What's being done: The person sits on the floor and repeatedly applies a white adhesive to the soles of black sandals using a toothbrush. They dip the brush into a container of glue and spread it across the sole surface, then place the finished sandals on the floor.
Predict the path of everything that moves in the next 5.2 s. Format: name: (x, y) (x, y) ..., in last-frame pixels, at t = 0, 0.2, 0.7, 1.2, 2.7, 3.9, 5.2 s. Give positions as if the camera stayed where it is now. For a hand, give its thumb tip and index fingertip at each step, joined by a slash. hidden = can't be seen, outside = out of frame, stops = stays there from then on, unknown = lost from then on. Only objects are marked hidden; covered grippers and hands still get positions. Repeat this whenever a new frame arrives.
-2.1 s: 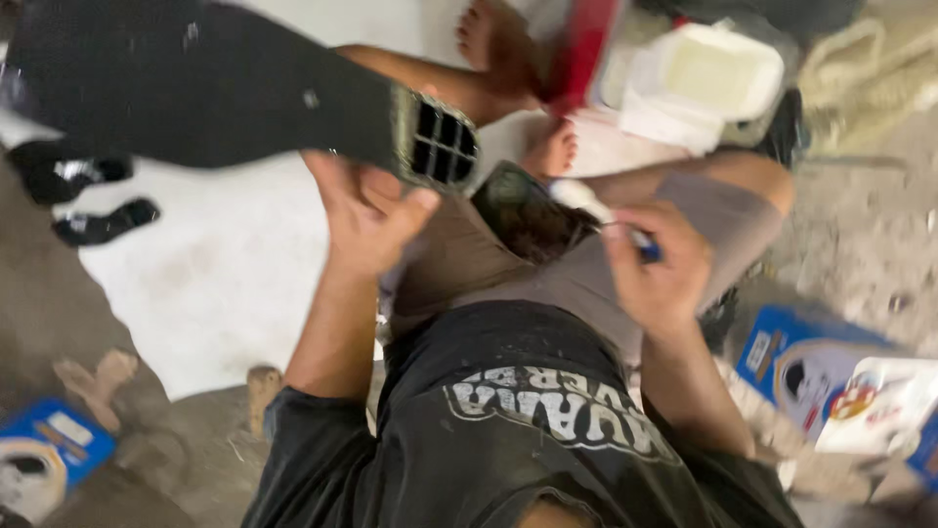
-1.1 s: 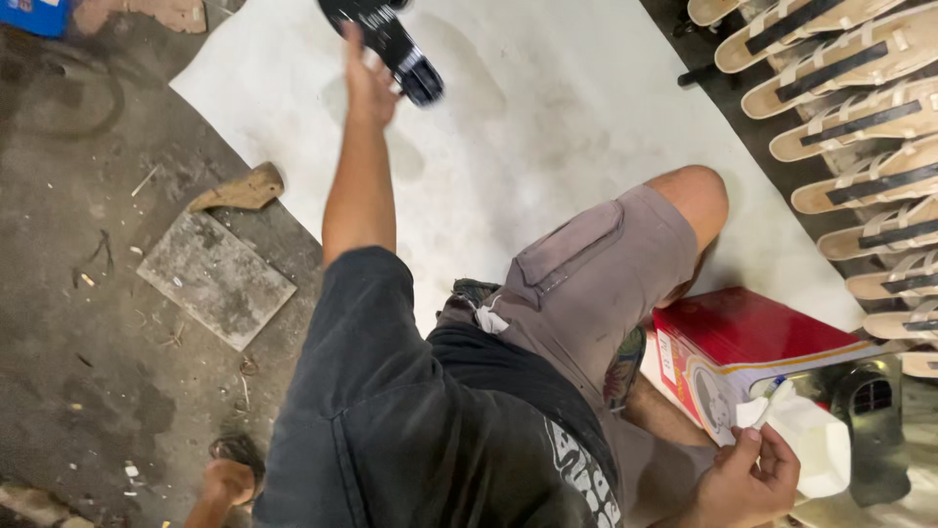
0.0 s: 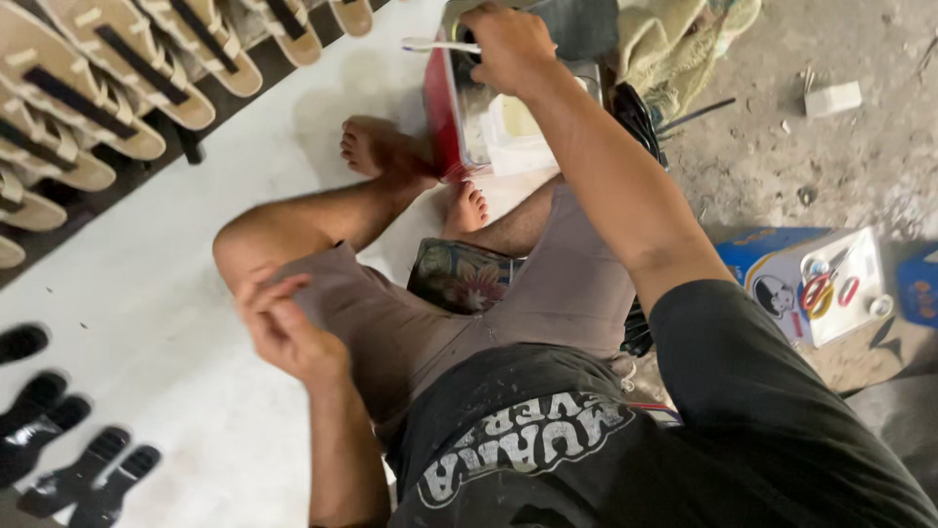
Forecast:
white and blue toothbrush: (447, 47) (420, 186) (570, 91) (586, 169) hidden (541, 242) (604, 115)
black sandal sole: (554, 26) (477, 82) (437, 288) (444, 281) (456, 310) (485, 279) (482, 260)
left hand: (278, 303)/(290, 284) (352, 269)/(394, 236) (401, 251)/(447, 219) (368, 243)/(446, 211) (367, 288)/(436, 241) (366, 268)/(496, 234) (381, 242)/(474, 213)
right hand: (477, 86)/(458, 26) (478, 174)/(425, 139) (590, 115)/(581, 99) (589, 176)/(579, 160) (580, 162)/(570, 148) (574, 246)/(571, 239) (637, 143)/(626, 129)

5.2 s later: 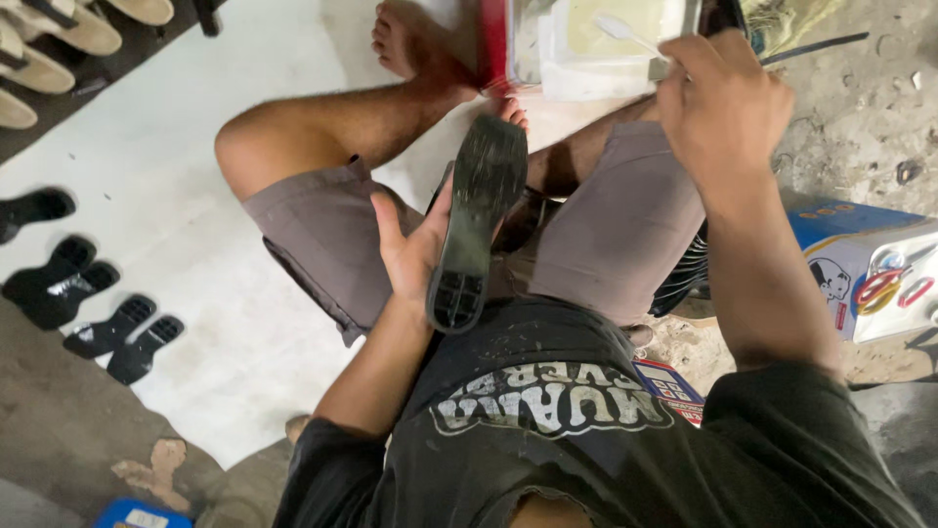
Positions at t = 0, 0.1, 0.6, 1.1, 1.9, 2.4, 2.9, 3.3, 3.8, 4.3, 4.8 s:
white and blue toothbrush: (639, 41) (651, 109) (526, 253) (522, 253) (551, 193) (568, 203) (642, 24) (652, 94) (557, 191) (557, 195) (536, 260)
black sandal sole: (475, 220) (478, 210) (491, 198) (470, 189) (476, 190) (426, 127) (439, 149) (404, 127) (397, 109) (319, 204) (409, 271)
left hand: (365, 196)/(475, 164) (363, 192)/(477, 153) (373, 188)/(497, 140) (370, 185)/(485, 131) (338, 198)/(473, 135) (412, 220)/(462, 140) (448, 200)/(467, 174) (434, 207)/(456, 162) (451, 228)/(453, 173) (482, 251)/(444, 169) (445, 210)/(434, 193)
right hand: (678, 81)/(666, 61) (653, 113)/(644, 98) (552, 245)/(544, 238) (566, 237)/(561, 233) (587, 209)/(581, 202) (527, 243)/(527, 206) (643, 62)/(640, 45) (653, 99)/(650, 88) (579, 208)/(579, 202) (578, 203)/(583, 196) (571, 236)/(571, 229)

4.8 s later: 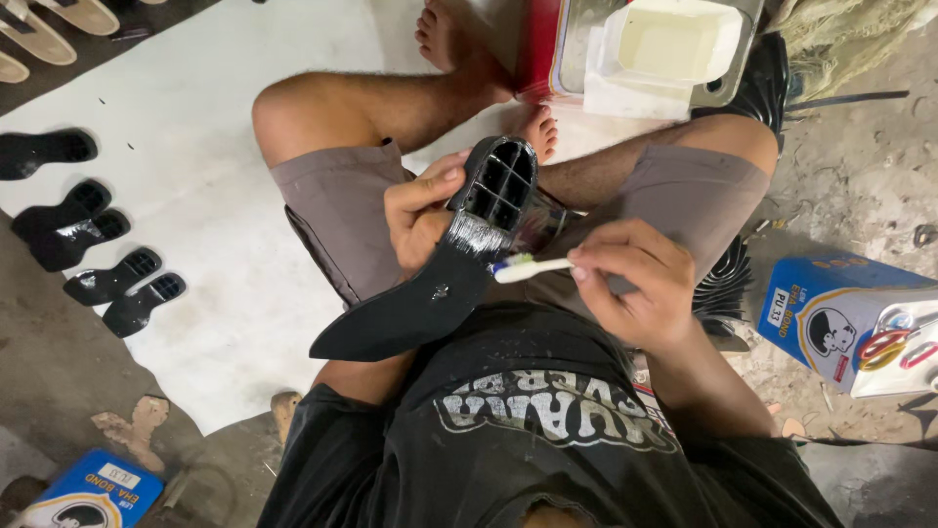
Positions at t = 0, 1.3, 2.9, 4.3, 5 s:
white and blue toothbrush: (548, 265) (665, 93) hidden (607, 141) (636, 152)
black sandal sole: (440, 271) (158, 248) (228, 223) stops
black sandal sole: (608, 2) (608, 2) hidden (540, 227) (535, 234)
left hand: (464, 206)/(454, 187) (212, 242)/(204, 223) (387, 146)/(355, 98) (438, 164)/(547, 116) (431, 175)/(568, 161)
right hand: (586, 245)/(588, 239) (689, 144)/(689, 128) outside (643, 158)/(643, 142) (655, 171)/(657, 162)

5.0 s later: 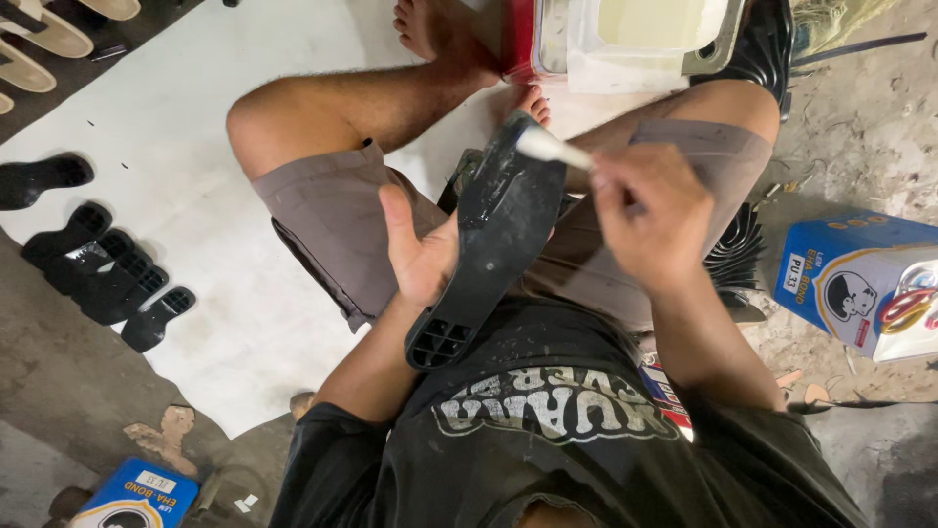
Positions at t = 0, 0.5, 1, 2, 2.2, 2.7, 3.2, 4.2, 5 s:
white and blue toothbrush: (575, 157) (547, 226) (559, 195) (604, 176) (559, 167) (556, 188) (534, 264) (552, 266) (619, 13)
black sandal sole: (488, 242) (471, 243) (463, 230) (490, 193) (506, 201) (528, 217) (511, 180) (451, 159) (442, 125)
left hand: (375, 192)/(514, 168) (357, 203)/(490, 176) (330, 202)/(476, 166) (370, 180)/(493, 134) (387, 185)/(509, 144) (407, 199)/(519, 145) (379, 194)/(493, 130) (319, 172)/(420, 90) (443, 192)/(460, 160)
right hand: (596, 175)/(596, 166) (586, 214)/(586, 213) (597, 192)/(595, 186) (612, 173)/(608, 153) (598, 185)/(598, 172) (588, 206)/(586, 202) (553, 251)/(547, 239) (541, 273)/(537, 235) (648, 42)/(638, 33)

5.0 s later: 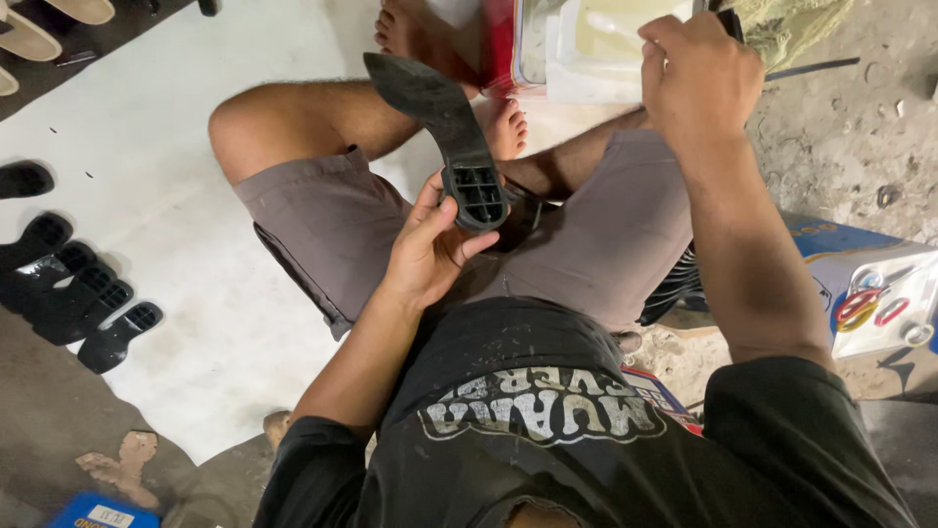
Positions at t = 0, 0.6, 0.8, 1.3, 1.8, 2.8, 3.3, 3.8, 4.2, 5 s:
white and blue toothbrush: (627, 32) (574, 208) (562, 169) (572, 192) (557, 205) (622, 127) (585, 115) (578, 137) (761, 26) (599, 178)
black sandal sole: (447, 132) (449, 106) (454, 110) (338, 161) (427, 269) (140, 209) (216, 217) (129, 196) (23, 171) (23, 171)
black sandal sole: hidden hidden hidden hidden hidden outside outside outside outside (534, 52)
left hand: (448, 199)/(466, 168) (452, 215)/(472, 161) (459, 230)/(466, 164) (475, 248)/(449, 160) (513, 199)/(480, 178) (176, 235)/(163, 217) (203, 218)/(216, 201) (315, 209)/(301, 196) (271, 157)/(260, 145) (385, 134)/(367, 109)
right hand: (654, 62)/(646, 53) (597, 196)/(593, 182) (595, 192)/(596, 184) (584, 196)/(594, 189) (578, 211)/(584, 204) (627, 136)/(629, 126) (605, 148)/(606, 138) (594, 147)/(600, 133) (698, 52)/(725, 34) unknown

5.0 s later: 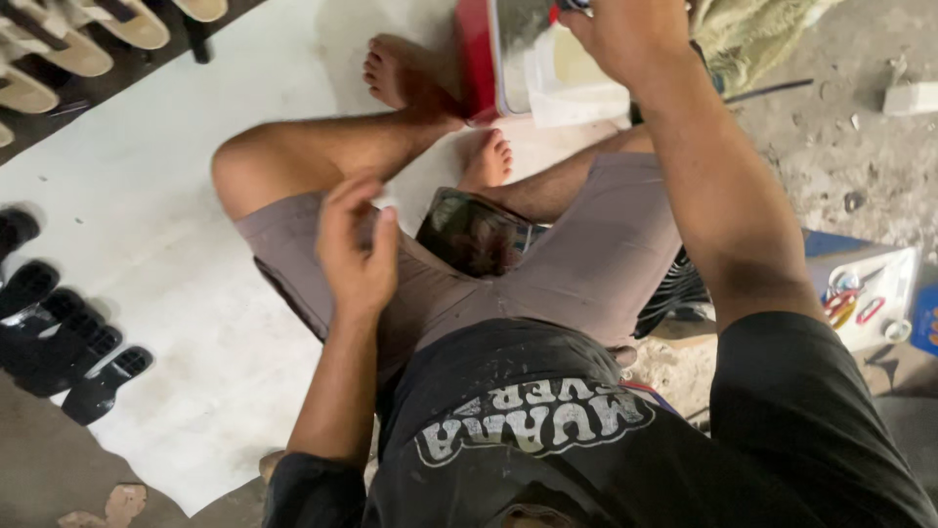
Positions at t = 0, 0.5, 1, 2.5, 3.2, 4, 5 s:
white and blue toothbrush: (580, 251) (498, 334) (604, 63) (529, 283) (621, 178) hidden (558, 220)
black sandal sole: (518, 143) (448, 197) (451, 285) (498, 265) (495, 278) (502, 261) (536, 241)
left hand: (388, 212)/(372, 190) (389, 146)/(440, 128) (437, 233)/(493, 221) (385, 232)/(504, 189) (363, 241)/(500, 190) (412, 224)/(507, 211) (420, 221)/(525, 176)

